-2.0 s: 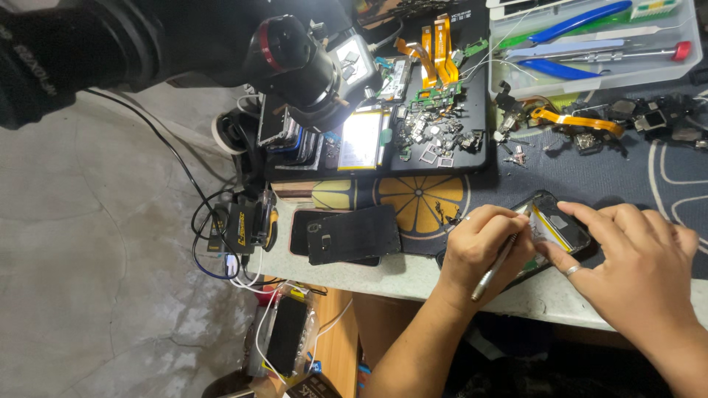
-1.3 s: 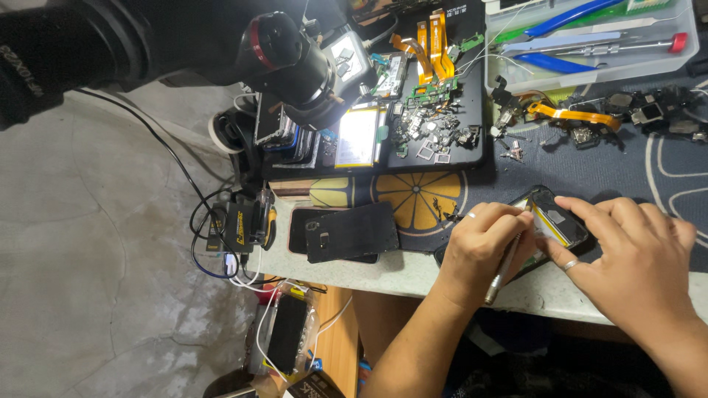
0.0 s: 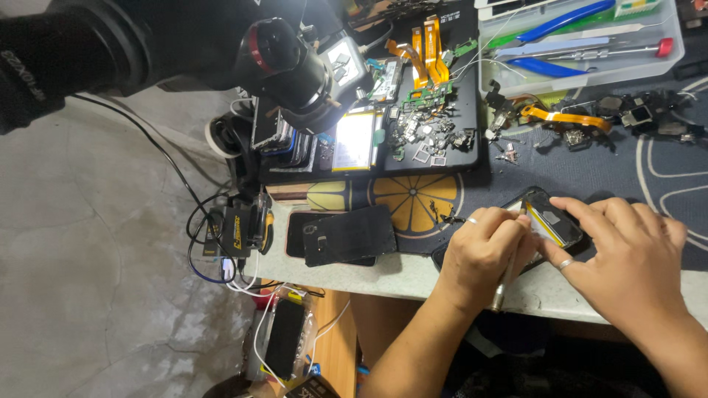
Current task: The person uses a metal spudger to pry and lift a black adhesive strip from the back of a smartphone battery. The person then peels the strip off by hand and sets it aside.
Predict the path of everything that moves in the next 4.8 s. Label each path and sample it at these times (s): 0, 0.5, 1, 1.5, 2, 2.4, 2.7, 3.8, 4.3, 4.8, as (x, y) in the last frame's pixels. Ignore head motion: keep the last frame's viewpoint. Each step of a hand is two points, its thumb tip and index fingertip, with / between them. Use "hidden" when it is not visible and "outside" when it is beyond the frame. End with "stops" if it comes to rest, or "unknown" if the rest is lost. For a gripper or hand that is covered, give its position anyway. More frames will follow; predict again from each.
silver metal spudger: (510, 260) (512, 259) (513, 261) (514, 258) (507, 259) (513, 260) (511, 258) (497, 250) stops
left hand: (532, 236)/(526, 224) (533, 234)/(528, 221) (535, 236)/(527, 225) (534, 237)/(531, 218) (532, 235)/(525, 222) (534, 239)/(531, 220) (531, 241)/(530, 221) (513, 214)/(507, 210) stops
right hand: (549, 248)/(558, 204) (550, 249)/(558, 205) (551, 248)/(559, 205) (549, 247)/(560, 209) (548, 245)/(563, 211) (551, 250)/(560, 209) (547, 246)/(559, 208) (556, 200)/(536, 187) (558, 192)/(559, 187) (563, 197)/(559, 197)

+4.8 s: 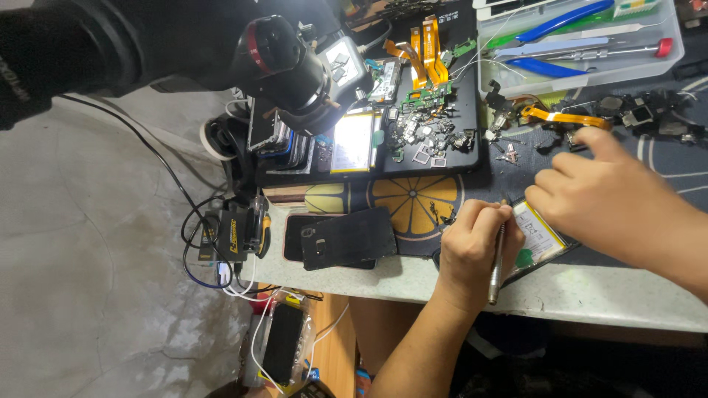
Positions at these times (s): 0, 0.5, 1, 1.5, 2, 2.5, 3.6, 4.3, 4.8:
right hand: (560, 199)/(555, 199) (546, 207)/(549, 207) (554, 209)/(551, 200) (546, 201)/(556, 188) (564, 191)/(562, 185) (549, 205)/(536, 188) (545, 209)/(551, 195) (541, 199)/(516, 176) (533, 213)/(505, 180)

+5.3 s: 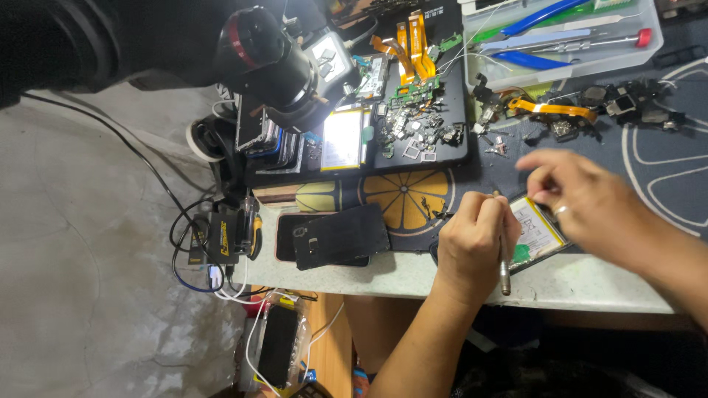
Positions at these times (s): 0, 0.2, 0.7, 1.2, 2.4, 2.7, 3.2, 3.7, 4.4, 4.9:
black adhesive strip: hidden hidden hidden (547, 190) (569, 193) (582, 193) (591, 202) hidden hidden (566, 195)
right hand: (547, 194)/(530, 163) (554, 181)/(556, 139) (549, 209)/(520, 180) (570, 197)/(565, 171) (583, 183)/(614, 159) (600, 186)/(597, 175) (599, 188)/(612, 159) (554, 208)/(539, 167) (577, 202)/(557, 184) (580, 193)/(580, 177)

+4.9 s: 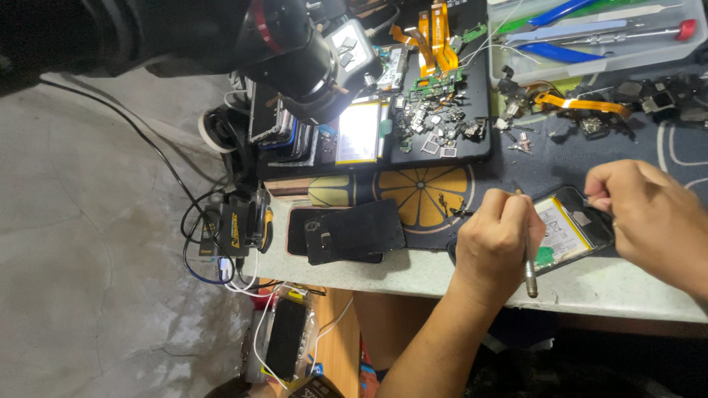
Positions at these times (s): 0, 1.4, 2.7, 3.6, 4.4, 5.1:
silver metal spudger: (525, 241) (526, 240) (534, 266) (529, 259) (531, 261) (538, 261)
black adhesive strip: (586, 200) (655, 245) (443, 188) (430, 201) (434, 209) (434, 209)
left hand: (531, 206)/(526, 209) (533, 207)/(527, 208) (548, 228)/(540, 209) (540, 229)/(529, 219) (541, 228)/(532, 218) (560, 233)/(562, 223)
right hand: (601, 198)/(603, 182) (666, 246)/(661, 243) (468, 183)/(445, 177) (444, 196)/(432, 191) (444, 180)/(444, 170) (594, 265)/(604, 212)

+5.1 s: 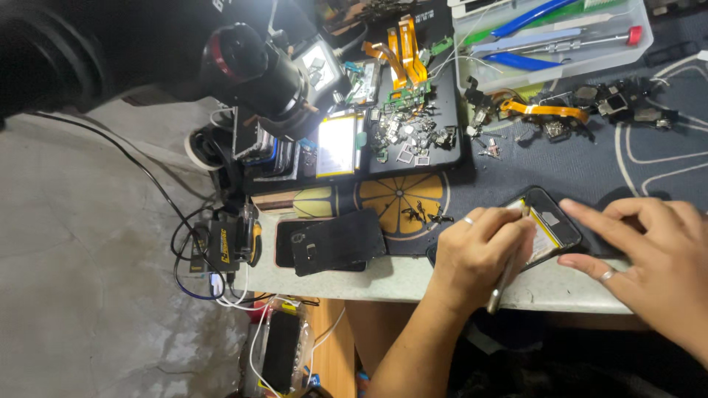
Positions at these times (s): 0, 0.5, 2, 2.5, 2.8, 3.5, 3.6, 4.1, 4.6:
silver metal spudger: (509, 260) (510, 262) (509, 272) (505, 265) (502, 267) (503, 260) (492, 258) stops
left hand: (528, 232)/(528, 223) (524, 236)/(525, 223) (522, 232)/(513, 243) (522, 227)/(510, 239) (515, 228)/(504, 241) (517, 228)/(509, 232) (512, 224)/(504, 226) (500, 220)/(494, 224) (500, 219)/(492, 224)
right hand: (568, 261)/(573, 209) (561, 258)/(567, 214) (559, 260)/(566, 218) (562, 260)/(568, 219) (560, 259)/(566, 217) (560, 255)/(564, 215) (555, 250)/(552, 206) (520, 196)/(523, 192) (531, 191)/(520, 187)

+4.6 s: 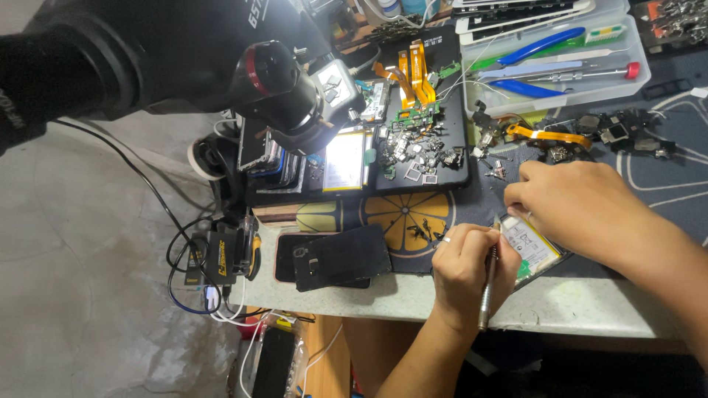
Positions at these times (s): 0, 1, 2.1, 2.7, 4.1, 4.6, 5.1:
silver metal spudger: (490, 274) (482, 276) (488, 282) (497, 294) stops
opened smartphone with exposed battery: (515, 251) (502, 262) (492, 260) (491, 261) (503, 284) stops
left hand: (502, 238)/(495, 243) (506, 248)/(497, 241) (514, 261)/(510, 256) (524, 269)/(515, 272) (508, 268)/(506, 254) (508, 266)/(505, 255) (514, 269)/(510, 255)
right hand: (531, 212)/(519, 207) (528, 256)/(533, 225) (553, 272)/(550, 244) (552, 271)/(549, 244) (528, 263)/(531, 234) stops

